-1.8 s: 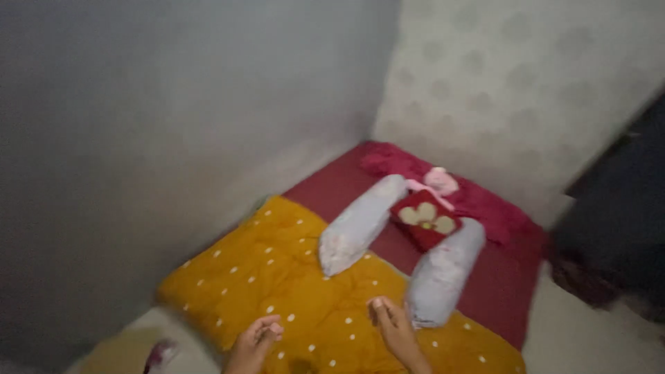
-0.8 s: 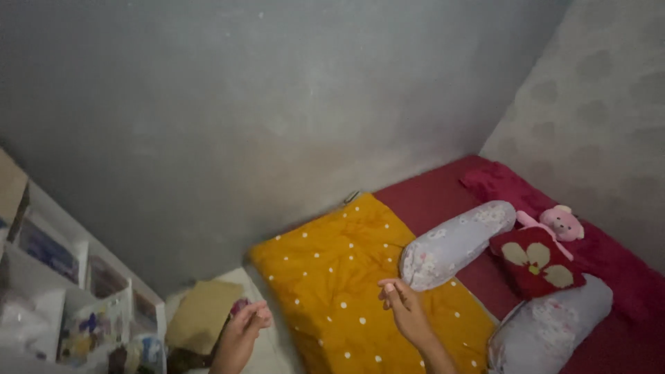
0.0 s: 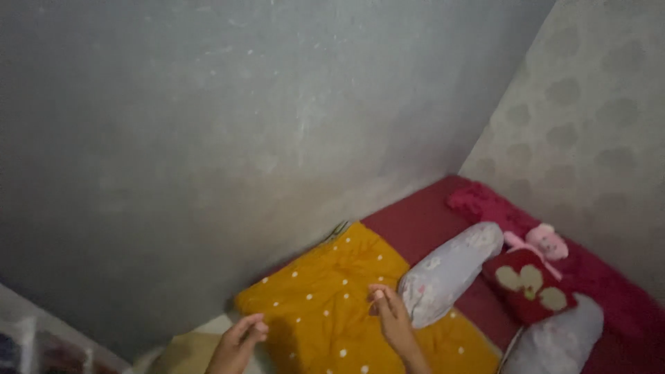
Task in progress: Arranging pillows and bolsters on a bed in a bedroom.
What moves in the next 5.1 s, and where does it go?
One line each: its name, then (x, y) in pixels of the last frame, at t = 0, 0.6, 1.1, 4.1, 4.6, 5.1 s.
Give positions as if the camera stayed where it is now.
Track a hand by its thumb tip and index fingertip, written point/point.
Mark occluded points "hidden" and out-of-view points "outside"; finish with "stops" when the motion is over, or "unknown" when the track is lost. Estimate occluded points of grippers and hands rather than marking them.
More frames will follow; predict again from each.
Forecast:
left hand: (262, 319)/(267, 319) (293, 288)/(296, 287) (323, 249)/(327, 252) (385, 298)/(401, 303) (427, 293)/(433, 269) (436, 280)/(456, 265)
right hand: (381, 293)/(373, 289) (392, 276)/(386, 275) (403, 272)/(401, 269) (333, 257)/(357, 236) (344, 247)/(357, 231) (390, 246)/(400, 235)

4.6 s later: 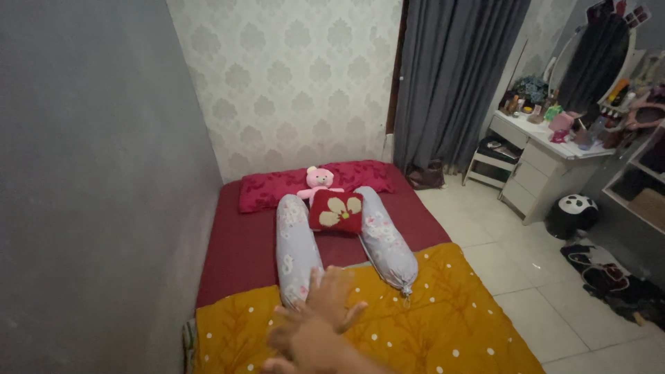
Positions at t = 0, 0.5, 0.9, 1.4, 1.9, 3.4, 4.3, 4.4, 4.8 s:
left hand: (353, 302)/(331, 280) (344, 285)/(346, 259) (351, 287)/(356, 250) (338, 284)/(336, 245) (340, 266)/(325, 242) (367, 310)/(356, 286) (366, 324)/(340, 284) (354, 314)/(339, 282) (352, 308)/(349, 284)
right hand: (270, 371)/(262, 339) (309, 310)/(303, 289) (282, 336)/(280, 304) (293, 352)/(278, 310) (323, 270)/(325, 244) (301, 282)/(295, 260) (296, 290)/(289, 269) (297, 289)/(291, 267) (303, 296)/(295, 279)

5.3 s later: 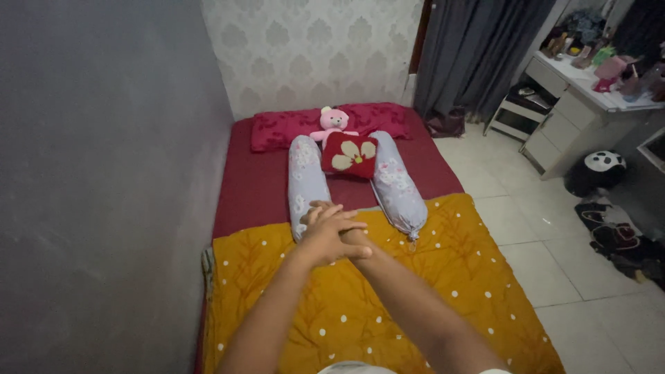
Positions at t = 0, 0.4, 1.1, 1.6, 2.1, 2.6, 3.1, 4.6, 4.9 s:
left hand: (368, 258)/(359, 226) (351, 231)/(354, 223) (325, 216)/(331, 204) (318, 229)/(295, 199) (258, 220)/(330, 234) (343, 241)/(353, 244) (446, 263)/(435, 269) (437, 227)/(434, 219) (470, 243)/(469, 234)
right hand: (312, 231)/(303, 211) (316, 237)/(305, 223) (297, 228)/(290, 206) (291, 231)/(287, 209) (295, 285)/(275, 245) (343, 272)/(345, 262) (473, 267)/(479, 260) (621, 317)/(646, 314) outside

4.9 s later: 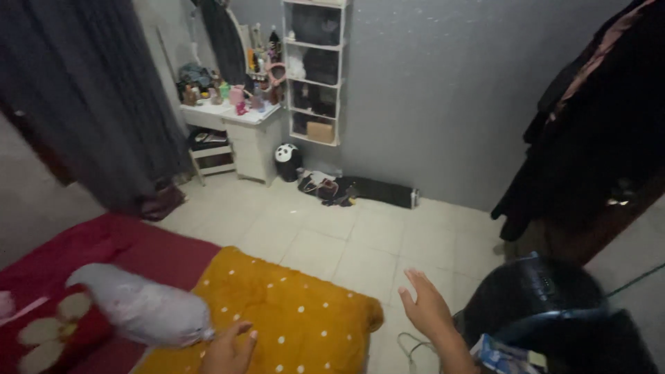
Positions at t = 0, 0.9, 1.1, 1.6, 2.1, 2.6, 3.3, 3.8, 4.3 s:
left hand: (256, 335)/(249, 324) (343, 257)/(336, 250) (341, 228)/(334, 224) (325, 176)/(320, 177) (315, 157)/(309, 159) (321, 149)/(315, 153) (259, 154)/(253, 158) (226, 160)/(222, 164) (207, 147)/(204, 154)
right hand: (401, 291)/(407, 273) (442, 241)/(447, 226) (428, 210)/(432, 200) (388, 153)/(390, 145) (368, 125)/(366, 119) (359, 119)/(355, 115) (291, 103)/(286, 102) (254, 104)/(249, 103) (228, 96)/(221, 97)

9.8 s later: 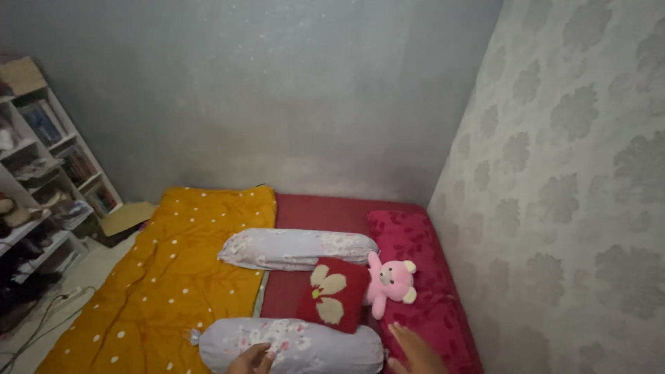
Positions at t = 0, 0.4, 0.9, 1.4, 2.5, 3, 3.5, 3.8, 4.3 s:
right hand: (393, 352)/(396, 320) (405, 350)/(414, 314) (393, 330)/(403, 294) (395, 322)/(403, 291) (399, 333)/(408, 307) (400, 357)/(409, 337) (401, 362)/(408, 341) outside/(406, 359) outside

